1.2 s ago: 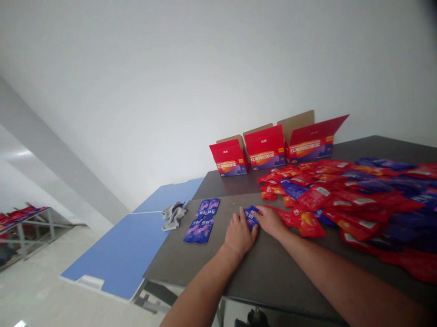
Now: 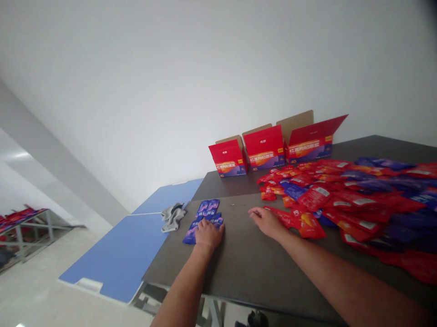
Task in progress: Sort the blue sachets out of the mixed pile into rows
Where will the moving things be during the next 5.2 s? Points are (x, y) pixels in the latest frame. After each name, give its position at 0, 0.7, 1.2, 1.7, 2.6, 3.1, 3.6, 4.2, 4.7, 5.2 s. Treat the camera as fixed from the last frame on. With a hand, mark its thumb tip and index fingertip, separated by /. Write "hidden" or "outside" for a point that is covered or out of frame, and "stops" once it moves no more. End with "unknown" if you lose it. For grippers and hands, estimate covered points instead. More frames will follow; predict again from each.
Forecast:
blue sachet: (216, 222) (216, 223) (216, 223) (216, 223) (213, 231) stops
blue sachet: (294, 190) (294, 190) (294, 190) (294, 190) (294, 190) (288, 181) (283, 172) (257, 213) (254, 204) (223, 203)
left hand: (223, 225)/(210, 223) (224, 227)/(210, 226) (224, 228)/(209, 225) (224, 228)/(210, 225) (275, 185)/(275, 189) unknown

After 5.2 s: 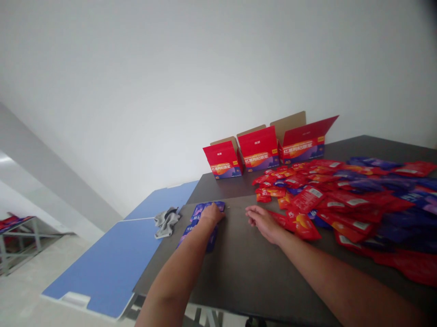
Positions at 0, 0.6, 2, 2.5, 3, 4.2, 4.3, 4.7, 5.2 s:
blue sachet: hidden hidden hidden hidden hidden hidden (255, 196) (244, 203) (240, 202)
left hand: (223, 215)/(217, 209) (226, 214)/(219, 209) (247, 215)/(246, 219) (248, 215)/(249, 220) (249, 215)/(248, 220) (247, 209)/(247, 210) (248, 211)/(249, 213) (251, 214)/(252, 219) (247, 206)/(241, 208)
right hand: (248, 212)/(246, 210) (247, 214)/(245, 212) (282, 213)/(273, 209) (278, 188)/(279, 182) (283, 178)/(287, 179) unknown

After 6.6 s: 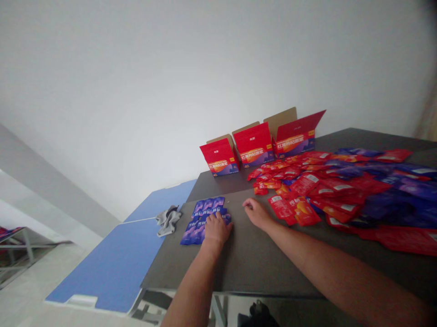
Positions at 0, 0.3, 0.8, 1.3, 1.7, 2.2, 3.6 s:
blue sachet: hidden (225, 217) (220, 220) (219, 221) (220, 225) (222, 228) (222, 228)
right hand: (247, 208)/(244, 207) (248, 209)/(244, 207) (247, 209)/(244, 209) (247, 209)/(244, 209) (248, 208)/(245, 208) (259, 200)/(256, 200) (281, 167)/(285, 166)

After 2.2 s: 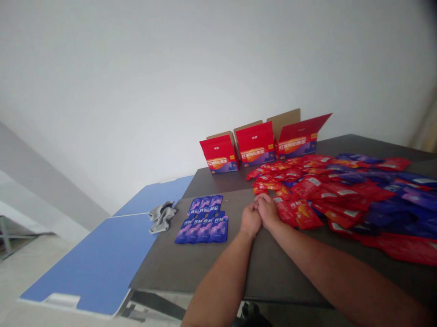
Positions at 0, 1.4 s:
right hand: (259, 201)/(256, 201) (284, 169)/(288, 168)

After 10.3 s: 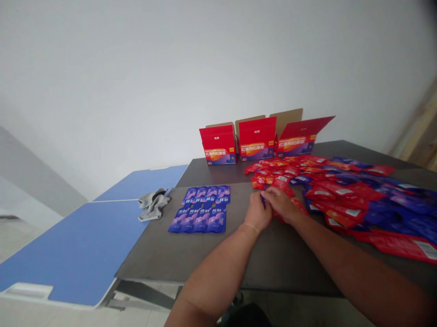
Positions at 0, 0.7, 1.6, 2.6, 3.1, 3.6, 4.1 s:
blue sachet: (264, 200) (257, 191) (253, 200) (236, 215) (229, 217) stops
left hand: (269, 202)/(267, 193) (262, 199)/(252, 188) (238, 209)/(235, 216) (172, 211)/(172, 217) stops
right hand: (263, 193)/(264, 198) (260, 192)/(262, 195) (260, 195)/(257, 200) (243, 210)/(243, 216) (235, 212)/(237, 218) (235, 215)/(236, 220) (233, 216)/(241, 224)

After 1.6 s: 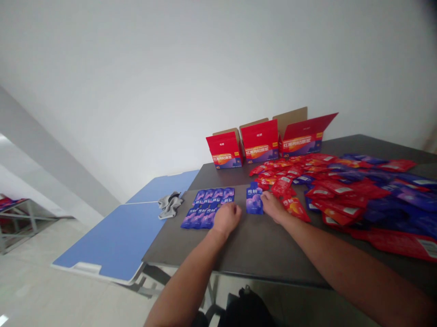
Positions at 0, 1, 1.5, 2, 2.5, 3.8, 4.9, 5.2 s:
blue sachet: (255, 200) (239, 214) (233, 215) stops
left hand: (239, 208)/(238, 214) (184, 210)/(184, 215) (185, 210)/(185, 215) (185, 211)/(185, 215) (185, 211)/(184, 216) (183, 210)/(183, 215) (260, 227)/(259, 234) (269, 228)/(268, 231)
right hand: (261, 195)/(259, 200) (245, 210)/(245, 214) (239, 211)/(240, 216) (238, 214)/(238, 218) (236, 214)/(243, 222) (242, 207)/(244, 208) (252, 196)/(252, 199) unknown

